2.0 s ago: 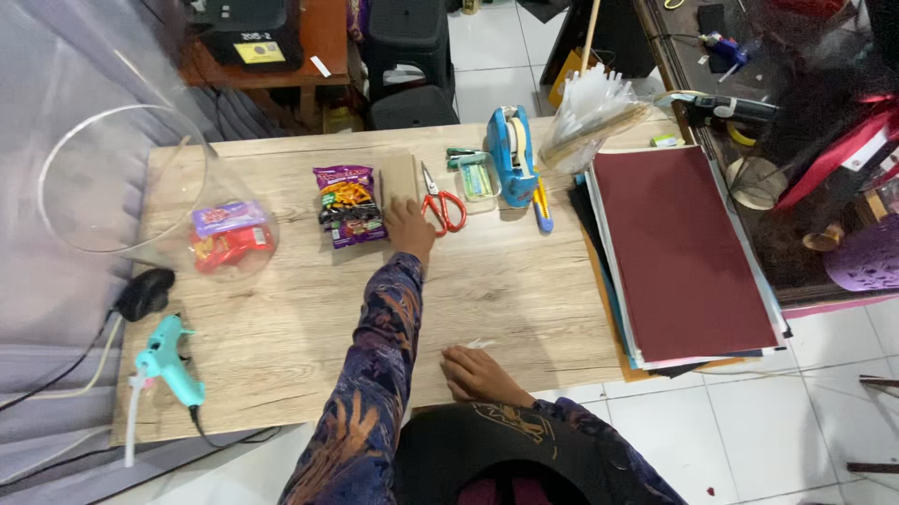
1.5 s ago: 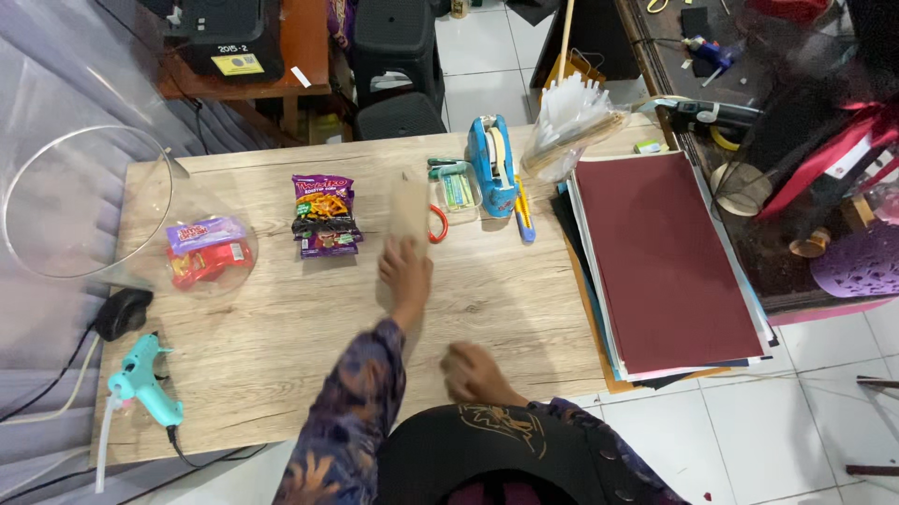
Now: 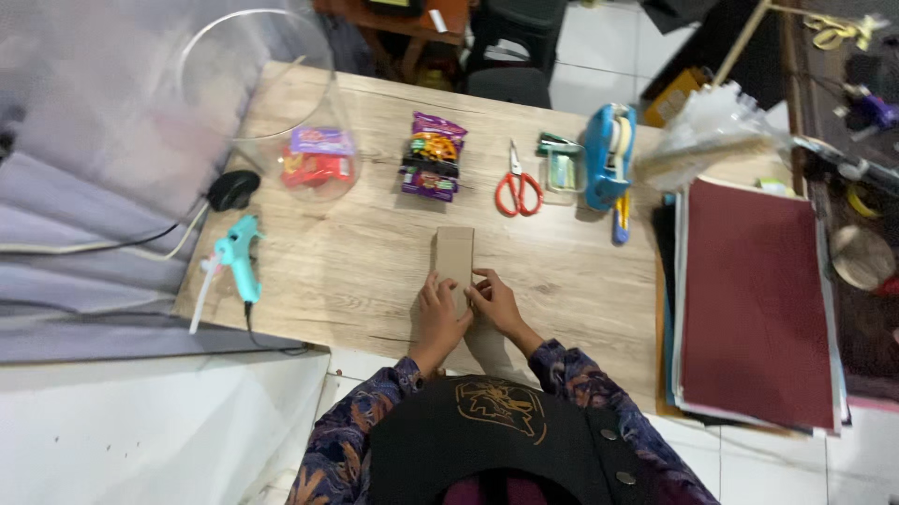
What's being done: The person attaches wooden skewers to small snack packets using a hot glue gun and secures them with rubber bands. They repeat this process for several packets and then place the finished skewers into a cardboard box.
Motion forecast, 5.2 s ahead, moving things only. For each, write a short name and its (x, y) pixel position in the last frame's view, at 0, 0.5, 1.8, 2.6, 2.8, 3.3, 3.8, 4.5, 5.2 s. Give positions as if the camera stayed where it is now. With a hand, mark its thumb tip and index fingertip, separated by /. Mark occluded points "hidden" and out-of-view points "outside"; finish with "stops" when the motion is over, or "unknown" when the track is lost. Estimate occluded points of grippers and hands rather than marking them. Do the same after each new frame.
brown cardboard box: (454, 267) (413, 256) (413, 272) stops
black snack packet: (434, 153) (427, 152) (548, 275) (546, 281) stops
wooden skewer: hidden hidden hidden hidden hidden (841, 140) (635, 283) (527, 340) (376, 340)
left hand: (468, 309)/(454, 285) (432, 298)/(412, 275) (540, 276)/(530, 272) (521, 271)/(512, 261) (523, 270)/(515, 261) (536, 277)/(521, 265) (593, 282)/(599, 260) (532, 321)/(542, 322) (368, 344)/(378, 336)
right hand: (463, 290)/(471, 271) (437, 157)/(461, 165) (525, 306)/(526, 296) (758, 138)/(759, 140) (760, 144)/(759, 145) (894, 98)/(889, 97) (671, 218)/(675, 212) (541, 281)/(544, 276) (351, 296)/(353, 295)

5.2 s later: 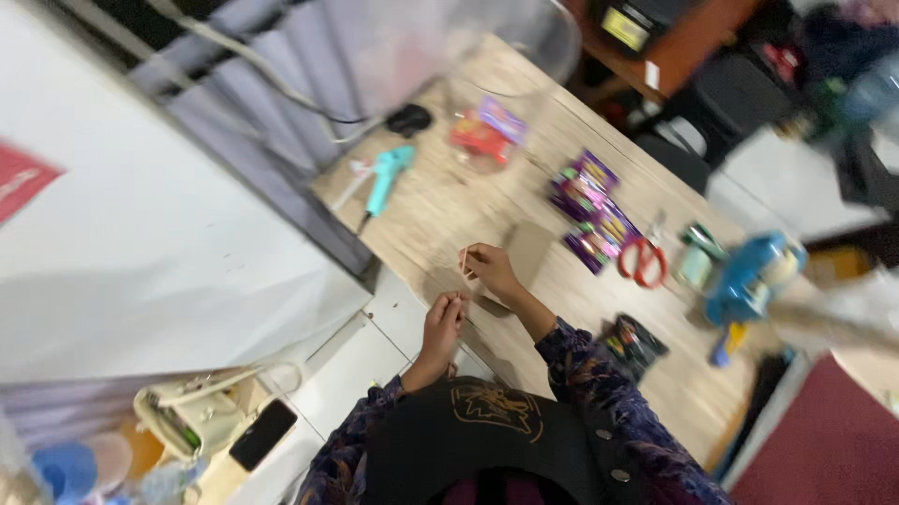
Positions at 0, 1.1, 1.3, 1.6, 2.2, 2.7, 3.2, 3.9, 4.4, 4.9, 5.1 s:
wooden skewer: (459, 302) (432, 267) (511, 270) (582, 300) (616, 316) (617, 315) (617, 315) (616, 316) (615, 316) (609, 314) (607, 312)
turquoise hot glue gun: (388, 174) (510, 214) (611, 257) (679, 325) (707, 367) (707, 360) (712, 359) (739, 360) (745, 357) (735, 350) (733, 343)
left hand: (456, 300)/(467, 299) (430, 277)/(439, 279) (507, 277)/(519, 282) (572, 308)/(588, 307) (606, 320)/(619, 320) (606, 321)/(617, 322) (605, 321)/(616, 320) (604, 324)/(614, 323) (602, 323)/(614, 324) (597, 322)/(607, 322) (593, 319)/(605, 320)
right hand: (459, 254)/(459, 255) (510, 231)/(505, 221) (612, 279)/(584, 272) (650, 324)/(631, 339) (689, 359)/(671, 351) (684, 349)/(662, 362) (692, 344)/(667, 364) (710, 342)/(683, 371) (724, 339)/(692, 365) (715, 336)/(688, 360) (712, 328)/(683, 351)

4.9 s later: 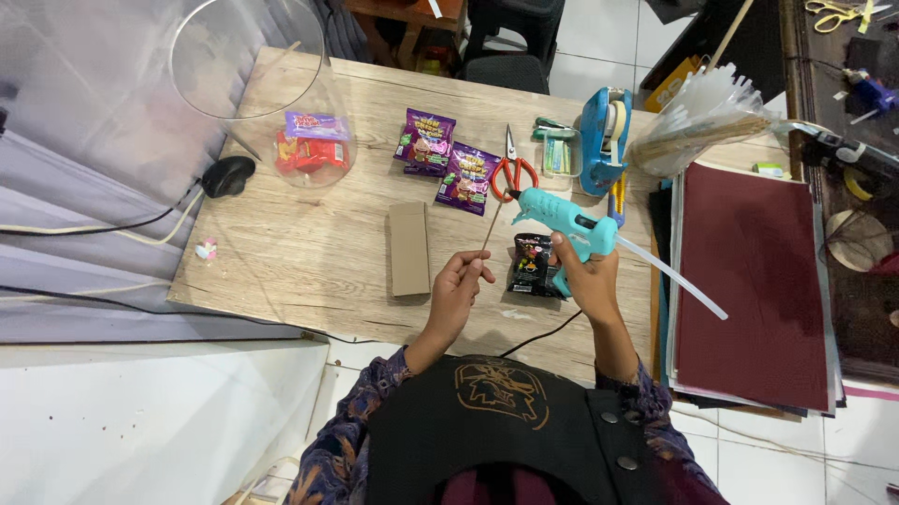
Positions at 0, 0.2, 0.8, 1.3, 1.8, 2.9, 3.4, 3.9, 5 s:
black snack packet: (534, 265) (534, 265) (534, 265) (534, 265) (534, 265) (544, 228) (539, 222) stops
wooden skewer: (485, 247) (481, 247) (322, 288) (288, 305) (414, 267) (553, 285) (537, 275) stops
turquoise hot glue gun: (567, 224) (566, 219) (372, 223) (331, 237) stops
left hand: (478, 260)/(488, 254) (474, 260)/(485, 254) (327, 296)/(333, 278) (301, 321)/(308, 302) (417, 280)/(420, 266) (532, 258)/(536, 224) (526, 255)/(528, 218) stops
right hand: (550, 221)/(545, 254) (547, 215)/(539, 247) (366, 243)/(375, 245) (322, 247)/(340, 240) (438, 265)/(437, 263) (546, 302)/(550, 299) (532, 291)/(535, 287) stops

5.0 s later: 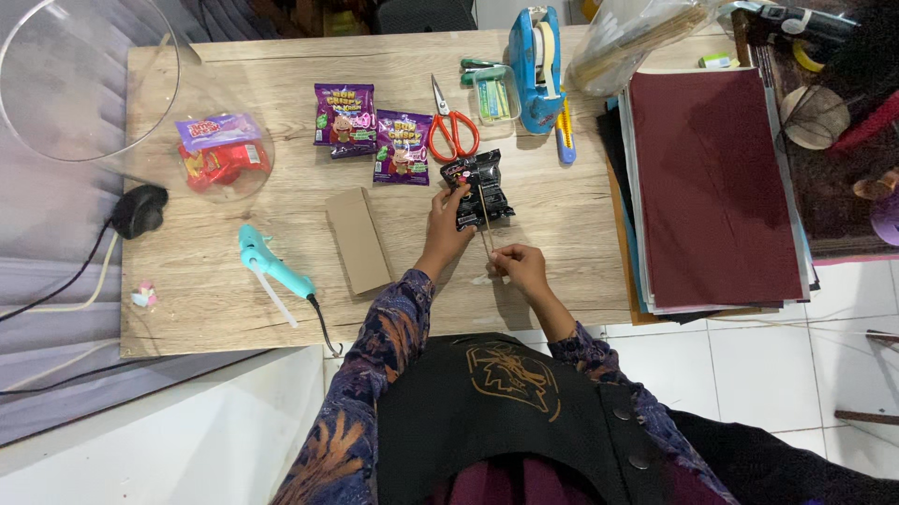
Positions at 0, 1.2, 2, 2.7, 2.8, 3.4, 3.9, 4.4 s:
black snack packet: (478, 189) (482, 185) (520, 144) stops
small piece of tape: hidden hidden hidden hidden hidden hidden (553, 113) (538, 143)
left hand: (475, 227)/(469, 183) (473, 223)/(470, 183) (550, 134)/(542, 95) (543, 129)/(539, 95) (542, 128)/(539, 93) (538, 132)/(552, 96) (535, 121)/(552, 98) (538, 137)/(535, 108)
right hand: (489, 257)/(492, 253) (495, 253)/(493, 243) (546, 85)/(548, 94) (546, 107)/(547, 111) (546, 110)/(548, 111) (552, 111)/(553, 117) (549, 112)/(552, 113) (541, 151)/(543, 151)

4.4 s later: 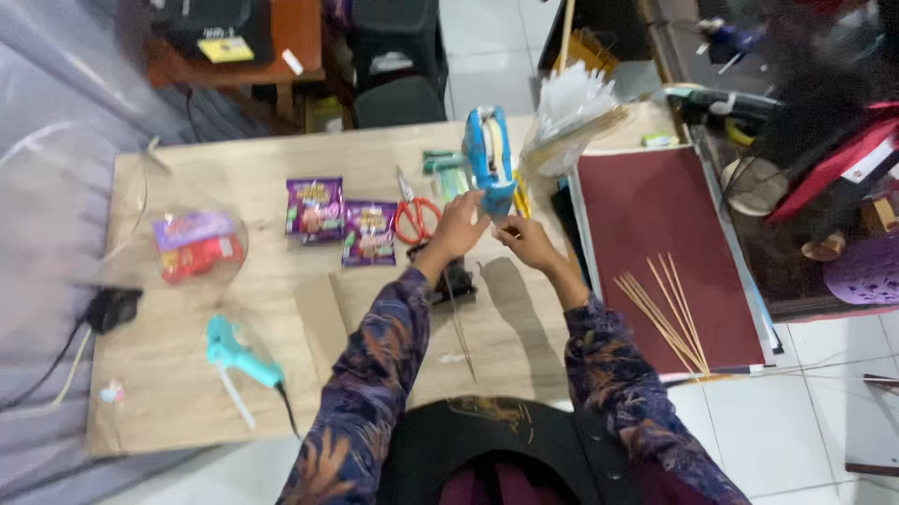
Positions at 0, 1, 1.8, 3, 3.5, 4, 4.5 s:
black snack packet: (448, 276) (421, 292) (425, 280) stops
small piece of tape: (493, 224) (440, 278) stops
left hand: (489, 222)/(485, 195) (433, 276)/(417, 262) (433, 273)/(421, 264) (432, 271)/(424, 268) (436, 272)/(422, 265) (431, 271)/(421, 267) (439, 274)/(424, 268)
right hand: (496, 231)/(499, 231) (451, 276)/(451, 274) (450, 272)/(450, 268) (448, 268)/(448, 268) (446, 273)/(445, 272) (450, 267)/(455, 267) (449, 273)/(454, 272)

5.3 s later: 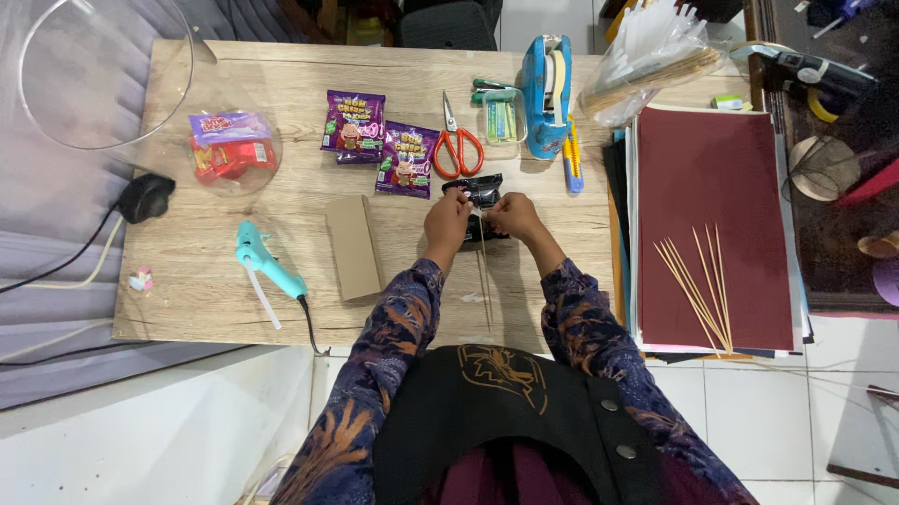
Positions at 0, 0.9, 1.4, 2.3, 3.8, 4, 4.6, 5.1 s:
black snack packet: (478, 208) (479, 212) (473, 210) (314, 168) (313, 178) stops
wooden skewer: (485, 262) (483, 267) (478, 266) (354, 213) (358, 223) stops
turquoise hot glue gun: (264, 261) (264, 261) (264, 261) (264, 261) (441, 235) (458, 235) (490, 251) (490, 251)
small piece of tape: (479, 212) (480, 215) (473, 212) (313, 173) (316, 180) stops
left hand: (470, 203)/(466, 203) (463, 218)/(458, 209) (438, 241)/(420, 202) (359, 302)/(343, 274) (374, 273)/(370, 262) (407, 257)/(407, 246) (626, 365)/(642, 364) (656, 379)/(661, 378)
right hand: (486, 214)/(493, 215) (495, 212)/(511, 213) (481, 214)/(493, 209) (324, 179)/(332, 153) (434, 249)/(454, 237) (449, 253)/(468, 243) (651, 299)/(653, 298) (696, 306)/(702, 310)

